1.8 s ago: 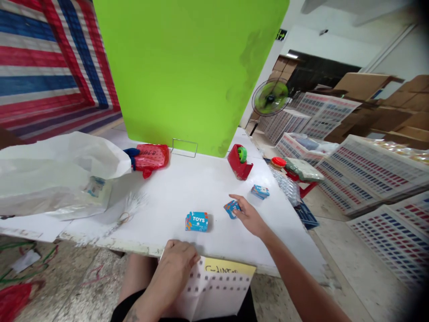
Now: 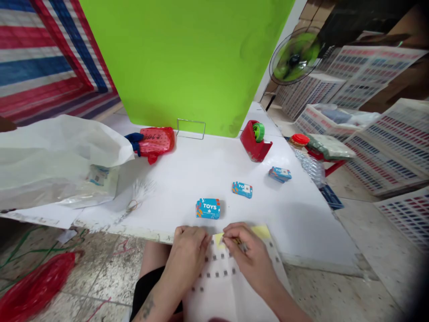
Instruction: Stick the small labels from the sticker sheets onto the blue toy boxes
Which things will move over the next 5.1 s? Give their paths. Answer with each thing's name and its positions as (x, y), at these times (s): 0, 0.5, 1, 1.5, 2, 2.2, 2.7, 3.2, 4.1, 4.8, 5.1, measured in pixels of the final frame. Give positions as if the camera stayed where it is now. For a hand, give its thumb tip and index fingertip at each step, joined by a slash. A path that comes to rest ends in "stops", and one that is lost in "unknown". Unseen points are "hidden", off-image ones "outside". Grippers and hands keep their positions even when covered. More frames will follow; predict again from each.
white and yellow sticker sheet: (228, 276) (228, 251) (225, 249) (225, 249) (225, 247) (224, 246) (224, 247) (224, 250) (225, 257) (227, 260) (253, 290)
blue TOYS card: (208, 207) (208, 207) (208, 207) (208, 207) (208, 207) (208, 207) (208, 207) (207, 207) (244, 186) stops
small white label: (223, 240) (218, 199) (217, 201) (215, 207) (214, 207) (214, 207) (212, 207) (212, 206) (250, 186) (247, 188) (247, 188)
left hand: (206, 235)/(207, 247) (212, 241)/(216, 238) (215, 238)/(216, 235) (213, 236)/(216, 235) (216, 233)/(217, 233) (217, 232)/(216, 233) (214, 233)/(215, 234) (213, 232)/(216, 234) (210, 244)/(216, 251) (211, 245)/(212, 253) (215, 262)/(211, 260)
right hand: (228, 235)/(225, 239) (221, 194)/(218, 196) (219, 195)/(215, 195) (214, 200)/(213, 203) (214, 201)/(212, 203) (213, 201)/(212, 203) (213, 201)/(212, 204) (214, 203)/(213, 205) (250, 184)/(254, 172) (245, 253)/(238, 244) (258, 249)/(257, 259)

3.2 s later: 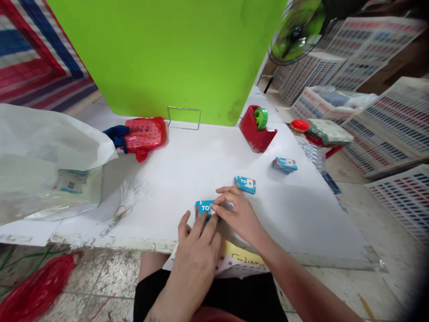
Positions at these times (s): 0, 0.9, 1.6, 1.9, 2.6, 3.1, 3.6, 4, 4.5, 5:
white and yellow sticker sheet: (229, 259) (231, 266) (235, 272) (266, 308) (248, 282) (245, 286) (240, 279) (237, 281) (237, 278) (235, 275)
blue TOYS card: (208, 209) (248, 183) stops
small white label: (214, 208) (256, 183) (251, 184) stops
small white label: hidden hidden hidden hidden hidden (220, 250) (233, 215) (218, 210) stops
left hand: (216, 238)/(219, 240) (213, 251)/(220, 258) (215, 256)/(217, 264) (221, 277)/(216, 272) (218, 243)/(215, 246) (217, 243)/(215, 247) (212, 250)/(216, 253) (213, 250)/(217, 251) (208, 247)/(218, 247) (216, 239)/(217, 241)
right hand: (215, 205)/(214, 207) (256, 181)/(259, 167) (255, 263)/(246, 252) (269, 257)/(267, 267) (239, 238)/(228, 227) (236, 249)/(224, 241) (233, 212)/(232, 216) (217, 205)/(215, 208) stops

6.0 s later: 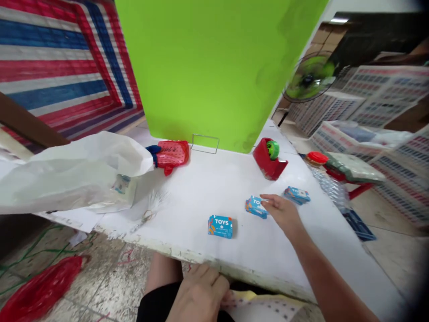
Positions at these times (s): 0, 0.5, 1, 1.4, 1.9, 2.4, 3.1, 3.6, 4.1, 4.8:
white and yellow sticker sheet: (253, 306) (241, 294) (258, 309) (268, 304) (261, 307) (252, 308) (250, 303) (250, 302) (248, 300) (245, 313)
blue TOYS card: (221, 225) (221, 225) (221, 225) (221, 225) (221, 225) (221, 225) (221, 225) (221, 225) (224, 225) (260, 212)
small white label: hidden hidden hidden hidden (228, 261) (232, 225) (229, 224) (229, 223) (229, 226) (266, 212)
left hand: (222, 288)/(224, 296) (223, 271)/(225, 284) (228, 264)/(229, 270) (228, 259)/(230, 261) (222, 257)/(225, 262) (220, 271)/(235, 272) (224, 265)/(232, 266) (223, 256)/(231, 259) (223, 259)/(232, 262) (227, 278)/(227, 288)
right hand: (264, 203)/(262, 198) (258, 271)/(250, 262) (258, 255)/(252, 259) (240, 260)/(230, 246) (237, 267)/(230, 264) (232, 219)/(230, 219) (229, 219)/(228, 222) (228, 219)/(228, 222) (231, 221)/(232, 224) (265, 209)/(267, 200)

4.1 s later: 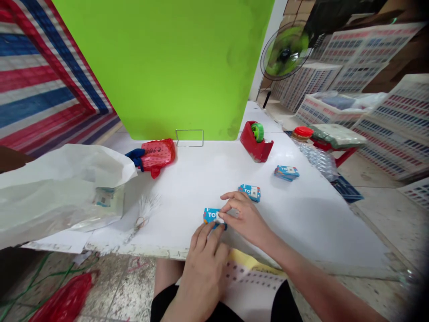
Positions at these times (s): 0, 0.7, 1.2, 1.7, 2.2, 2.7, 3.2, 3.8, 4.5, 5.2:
white and yellow sticker sheet: (247, 284) (246, 297) (265, 296) (269, 289) (268, 292) (249, 293) (248, 291) (246, 286) (247, 282) (245, 282)
blue TOYS card: (215, 217) (250, 196) stops
small white label: (221, 217) (255, 195) stops
small white label: hidden hidden hidden hidden (230, 262) (222, 218) (220, 219) (219, 219) (221, 216) (220, 216)
left hand: (218, 251)/(228, 252) (225, 269)/(226, 278) (219, 254)/(223, 255) (221, 250)/(229, 254) (217, 249)/(223, 261) (218, 256)/(227, 253) (216, 255)/(225, 253) (216, 249)/(226, 246) (210, 258)/(222, 257) (214, 255)/(222, 254)
right hand: (222, 212)/(223, 215) (254, 193)/(255, 183) (268, 245)/(266, 252) (237, 254)/(223, 241) (237, 250)/(235, 255) (221, 215)/(219, 216) (220, 215)/(219, 216) (221, 215)/(220, 216) (223, 211)/(224, 213) (222, 210)/(224, 212)

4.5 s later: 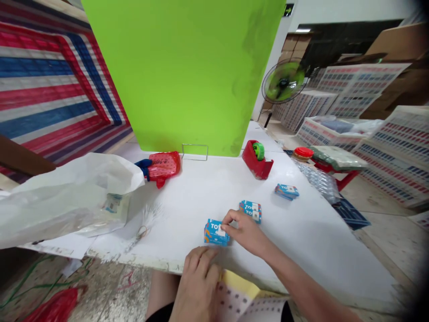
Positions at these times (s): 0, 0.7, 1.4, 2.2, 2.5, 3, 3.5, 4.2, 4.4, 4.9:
white and yellow sticker sheet: (247, 302) (245, 303) (253, 309) (278, 319) (284, 314) (282, 318) (252, 315) (251, 307) (251, 307) (243, 288)
blue TOYS card: (217, 229) (216, 229) (246, 208) (256, 218) stops
small white label: (222, 230) (222, 230) (251, 209) (258, 217) stops
small white label: hidden hidden hidden hidden hidden (225, 274) (225, 233) (221, 232) stops
left hand: (209, 274)/(222, 273) (213, 271)/(222, 271) (223, 293)/(233, 295) (224, 267)/(233, 274) (224, 268)/(229, 271) (225, 269)/(228, 274) (218, 275)/(227, 276) (215, 269)/(224, 269) (215, 269)/(224, 268) (217, 264)/(225, 260)
right hand: (224, 225)/(224, 228) (223, 224)/(225, 226) (250, 207)/(248, 200) (267, 257)/(257, 255) (234, 271)/(223, 261) (234, 279)/(226, 276) (225, 227)/(225, 230) (221, 227)/(220, 230) stops

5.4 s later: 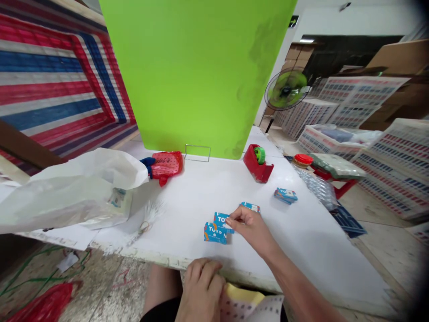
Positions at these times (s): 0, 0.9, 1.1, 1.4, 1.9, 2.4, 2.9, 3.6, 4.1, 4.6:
white and yellow sticker sheet: (247, 305) (241, 298) (242, 299) (250, 307) (246, 317) outside (275, 315) (282, 310) (279, 305) (239, 289)
blue TOYS card: (224, 222) (217, 227) (223, 220) (247, 213) (249, 217) stops
small white label: (229, 223) (222, 227) (228, 221) (251, 215) stops
small white label: hidden hidden hidden hidden hidden hidden hidden (219, 280) (225, 263) (222, 231)
left hand: (213, 285)/(225, 285) (213, 264)/(223, 256) (214, 260)/(224, 255) (220, 276)/(227, 286) (203, 261)/(200, 283) (227, 279)/(233, 276) (225, 276)/(228, 270) (232, 290)/(232, 272) (227, 279)/(230, 275) (213, 270)/(226, 270)
right hand: (227, 219)/(232, 222) (223, 223)/(223, 225) (228, 217)/(230, 219) (248, 212)/(247, 206) (263, 273)/(254, 265) (281, 265)/(275, 269) (252, 273)/(241, 268) (231, 286)/(219, 277) (233, 265)/(228, 265) (223, 226)/(221, 229)

